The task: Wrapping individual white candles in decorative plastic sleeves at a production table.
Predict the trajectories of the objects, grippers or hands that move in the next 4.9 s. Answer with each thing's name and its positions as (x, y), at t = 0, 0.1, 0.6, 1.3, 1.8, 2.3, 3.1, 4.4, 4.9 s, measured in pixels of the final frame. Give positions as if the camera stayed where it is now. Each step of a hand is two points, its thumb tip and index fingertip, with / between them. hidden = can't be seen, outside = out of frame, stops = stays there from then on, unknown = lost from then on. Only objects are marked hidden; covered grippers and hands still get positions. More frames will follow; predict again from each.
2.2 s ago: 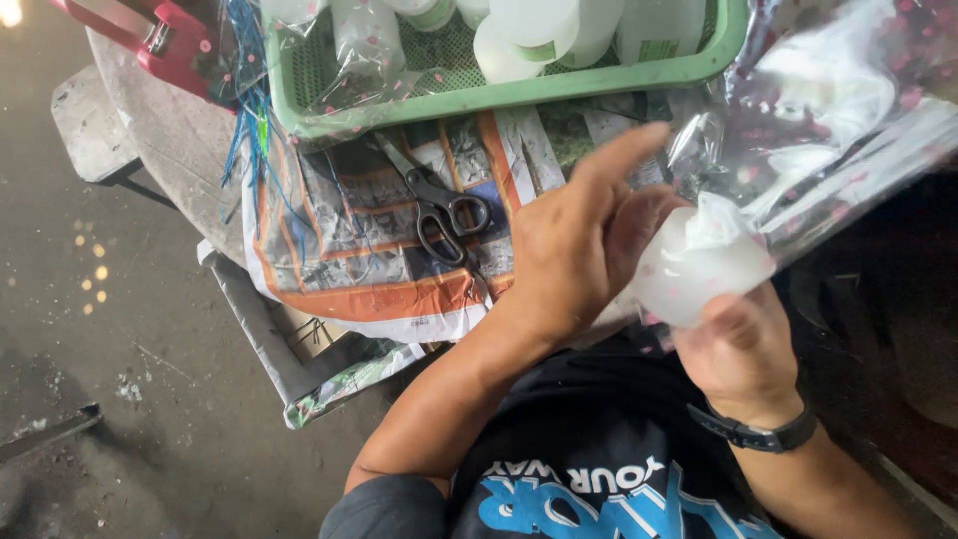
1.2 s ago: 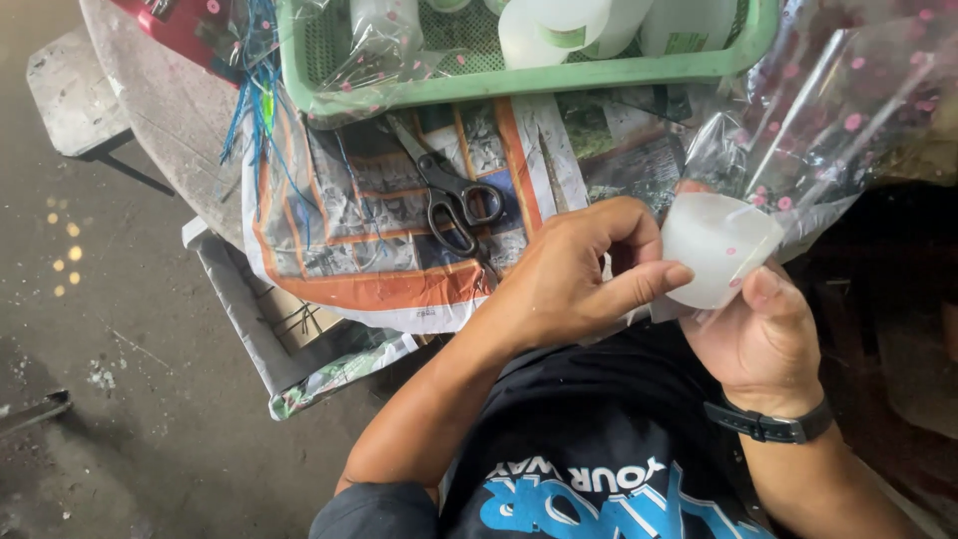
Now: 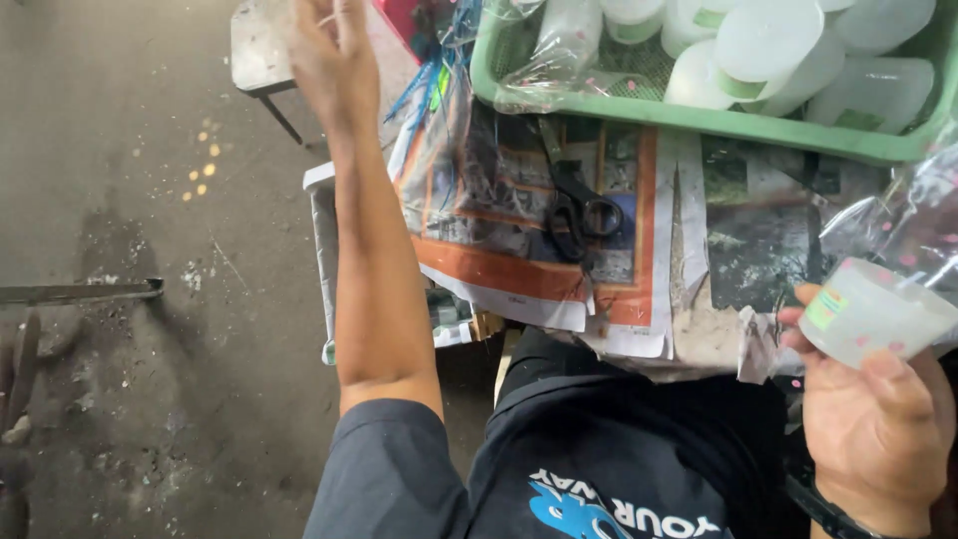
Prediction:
white candle with green label: (876, 317) (882, 318) (873, 317) (839, 308) (853, 302) (867, 320) (786, 304) (738, 276) (750, 280)
clear plastic sleeve with pink dots: (906, 240) (914, 240) (935, 226) (882, 223) (884, 221) (910, 238) (787, 327) (718, 278) (736, 284)
left hand: outside outside outside/(385, 29) (581, 207)/(590, 211) (821, 320)/(756, 293) (838, 358)/(775, 295) (772, 346)/(800, 244) (730, 304)/(679, 281) (508, 114)/(500, 121)
right hand: (876, 356)/(850, 271) (880, 356)/(853, 275) (872, 359)/(845, 276) (833, 338)/(823, 277) (825, 352)/(856, 284) (901, 349)/(819, 303) (876, 346)/(802, 332) (728, 316)/(792, 227) (727, 310)/(778, 233)

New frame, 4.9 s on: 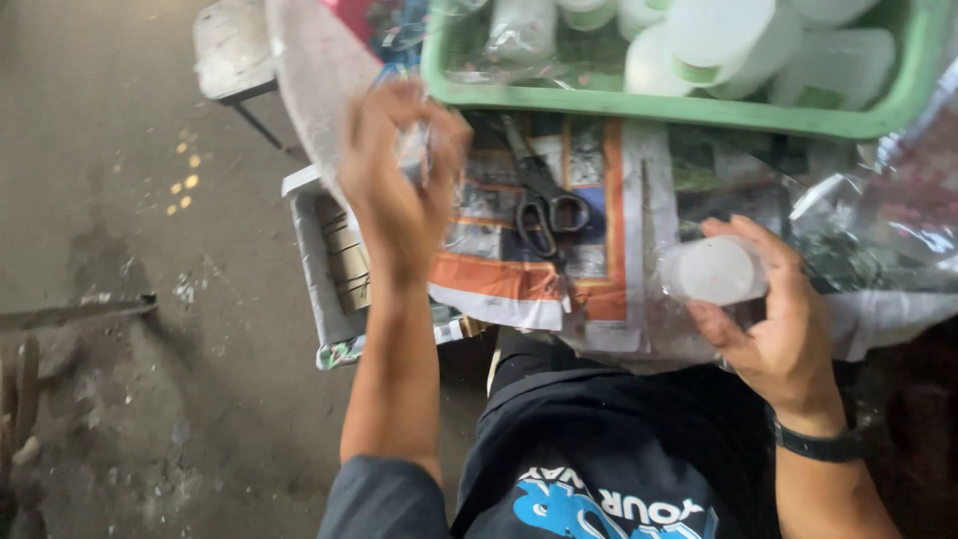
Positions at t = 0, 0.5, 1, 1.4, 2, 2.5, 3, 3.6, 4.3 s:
white candle with green label: (714, 271) (711, 277) (707, 277) (721, 271) (730, 263) (740, 263) (747, 265) (746, 263) (754, 261)
clear plastic sleeve with pink dots: (700, 275) (696, 283) (693, 283) (708, 285) (719, 279) (732, 275) (741, 278) (738, 277) (753, 265)
left hand: (448, 120)/(442, 126) outside/(300, 30) outside/(375, 35) (338, 52)/(346, 62) (702, 301)/(711, 307) (721, 294)/(734, 287) (740, 287)/(740, 274) (736, 281)/(734, 267) (747, 284)/(742, 287)
right hand: (693, 303)/(740, 221) (687, 312)/(738, 231) (686, 308)/(735, 231) (695, 302)/(740, 223) (691, 329)/(751, 211) (707, 294)/(763, 214) (717, 300)/(754, 223) (709, 292)/(752, 223) (717, 298)/(749, 237)

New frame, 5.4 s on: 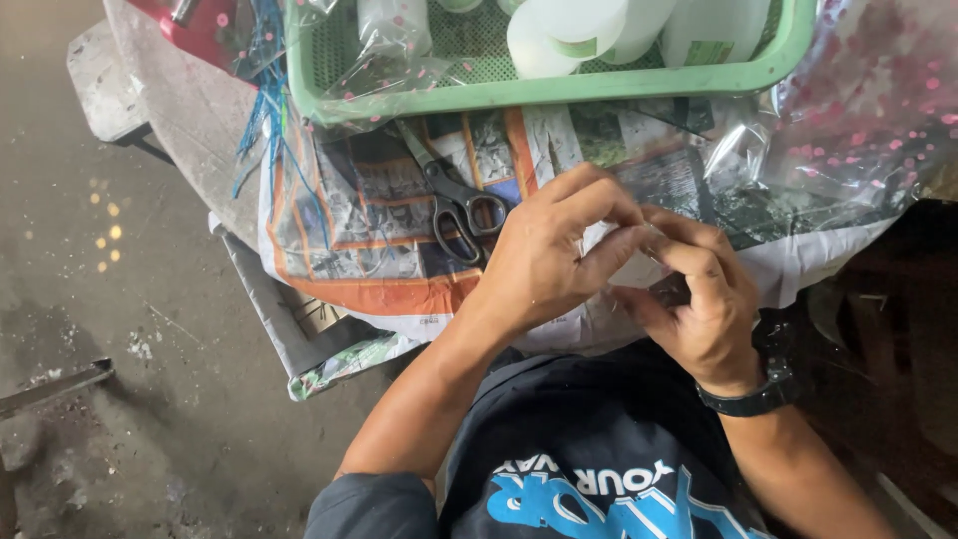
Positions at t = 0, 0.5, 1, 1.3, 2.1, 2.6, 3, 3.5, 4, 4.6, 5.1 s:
white candle with green label: (629, 255) (635, 261) (632, 248) (653, 256) (630, 254) (634, 251) (630, 256) (648, 235) (654, 236) (660, 239) (651, 237)
clear plastic sleeve with pink dots: (629, 266) (632, 273) (638, 254) (658, 260) (626, 259) (627, 249) (624, 255) (641, 245) (646, 250) (657, 249) (649, 246)
left hand: (644, 228)/(633, 230) (635, 215)/(608, 206) (649, 328)/(646, 275) (680, 331)/(662, 217) (224, 162)/(193, 128) outside (208, 38)/(237, 79) (503, 273)/(526, 277) (635, 291)/(663, 282) (661, 268)/(667, 250) (676, 244)/(667, 246)
right hand: (613, 289)/(650, 236) (617, 294)/(663, 232) (625, 269)/(661, 218) (622, 292)/(685, 181) (622, 288)/(659, 216) (597, 300)/(667, 207) (604, 303)/(659, 212) (615, 288)/(668, 179) (641, 332)/(692, 175) (638, 278)/(666, 197) (638, 266)/(671, 200)

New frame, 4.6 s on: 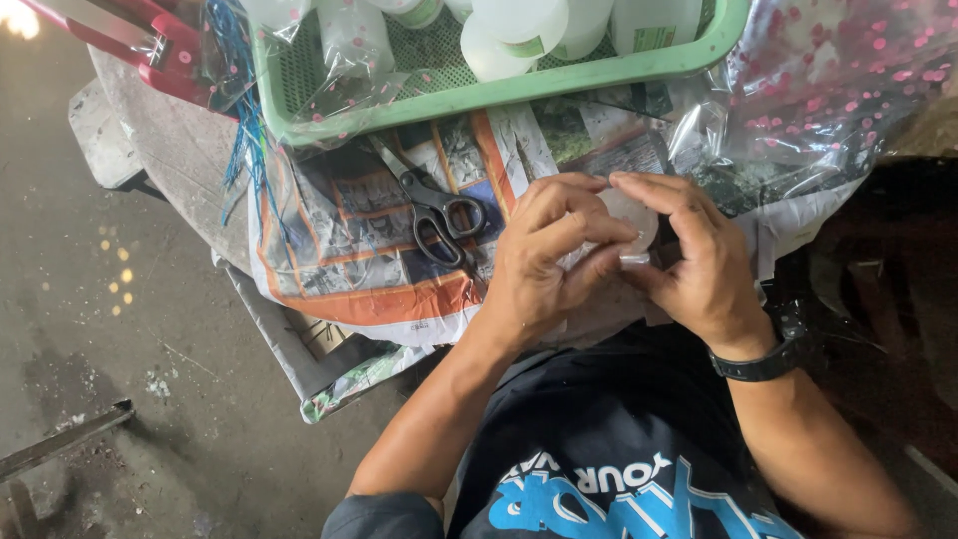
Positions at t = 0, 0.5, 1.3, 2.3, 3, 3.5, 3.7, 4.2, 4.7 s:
white candle with green label: (626, 223) (617, 223) (618, 232) (637, 231) (397, 35) (420, 43) stops
clear plastic sleeve with pink dots: (626, 234) (617, 231) (613, 241) (635, 235) (400, 38) (415, 51) stops
white candle with green label: hidden hidden hidden hidden hidden hidden hidden outside (545, 246)
left hand: (624, 249)/(630, 232) (633, 225)/(627, 228) (621, 179)/(596, 155) (647, 279)/(622, 151) (400, 89)/outside outside outside outside (524, 278)/(561, 211)
right hand: (607, 263)/(626, 183) (607, 252)/(631, 185) (595, 263)/(650, 200) (633, 259)/(653, 186) (610, 257)/(623, 189) (609, 262)/(614, 207) (612, 261)/(610, 214) (685, 252)/(674, 221) outside

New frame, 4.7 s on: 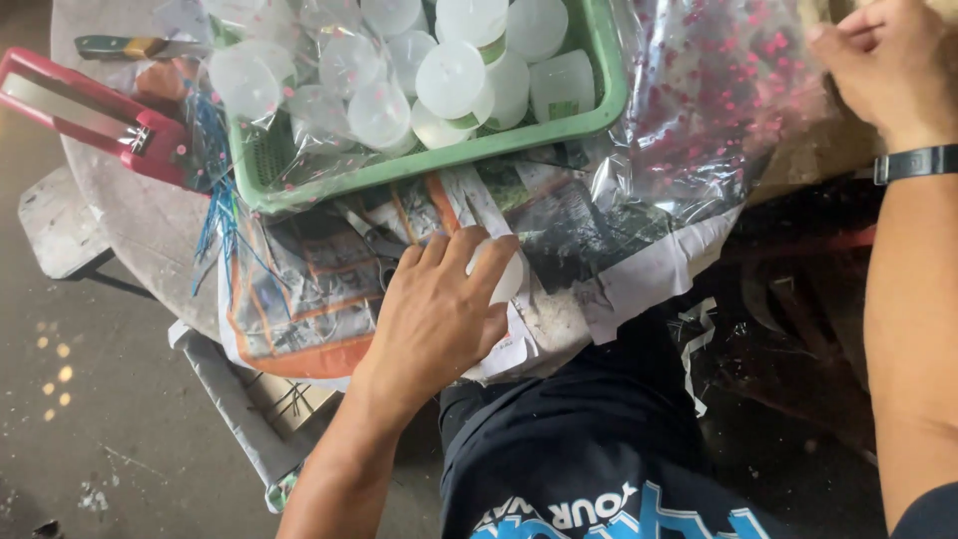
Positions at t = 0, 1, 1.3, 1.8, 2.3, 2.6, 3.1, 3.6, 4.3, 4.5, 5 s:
white candle with green label: (500, 274) (498, 267) (492, 269) (484, 273) (474, 278) (474, 278) (474, 278) (474, 278) (489, 272) (515, 294) (534, 294)
clear plastic sleeve with pink dots: hidden (837, 29) (790, 81) (639, 243) (608, 257) (593, 353) (542, 297) (510, 355) (454, 267) (470, 257) (502, 250)
left hand: (485, 305)/(509, 242) (504, 297)/(502, 231) (587, 288)/(544, 179) (507, 253)/(511, 234) (442, 316)/(405, 224) (452, 452)/(511, 339) (378, 359)/(414, 296) (413, 331)/(437, 315) (348, 309)/(365, 275) (366, 302)/(384, 272) (403, 290)/(423, 266)
right hand: (817, 31)/(838, 46) (855, 8)/outside unknown

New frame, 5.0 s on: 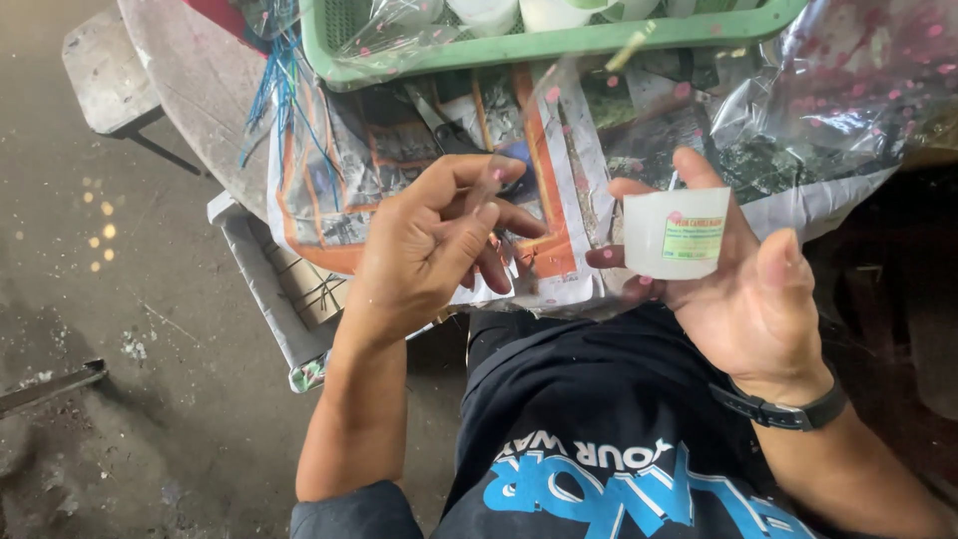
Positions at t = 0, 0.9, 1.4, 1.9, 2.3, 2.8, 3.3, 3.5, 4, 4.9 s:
white candle with green label: (675, 232) (650, 231) (648, 233) (652, 237) (646, 232) (646, 245) (665, 278) (668, 283) (658, 279) (676, 345)
clear plastic sleeve with pink dots: (621, 172) (573, 195) (568, 195) (567, 198) (564, 197) (587, 213) (634, 230) (629, 233) (627, 231) (692, 263)
left hand: (493, 201)/(517, 177) (502, 198)/(519, 189) (492, 195)/(510, 186) (496, 204)/(510, 198) (493, 206)/(507, 200) (405, 183)/(412, 156) (164, 9)/outside (174, 2)/outside (206, 19)/(206, 26) (698, 318)/(673, 305)
right hand: (785, 238)/(681, 158) (704, 274)/(660, 176) (697, 272)/(662, 177) (704, 273)/(669, 176) (706, 262)/(663, 176) (705, 270)/(664, 183) (727, 290)/(680, 196) (731, 298)/(684, 198) (715, 291)/(671, 197) (683, 321)/(627, 267)

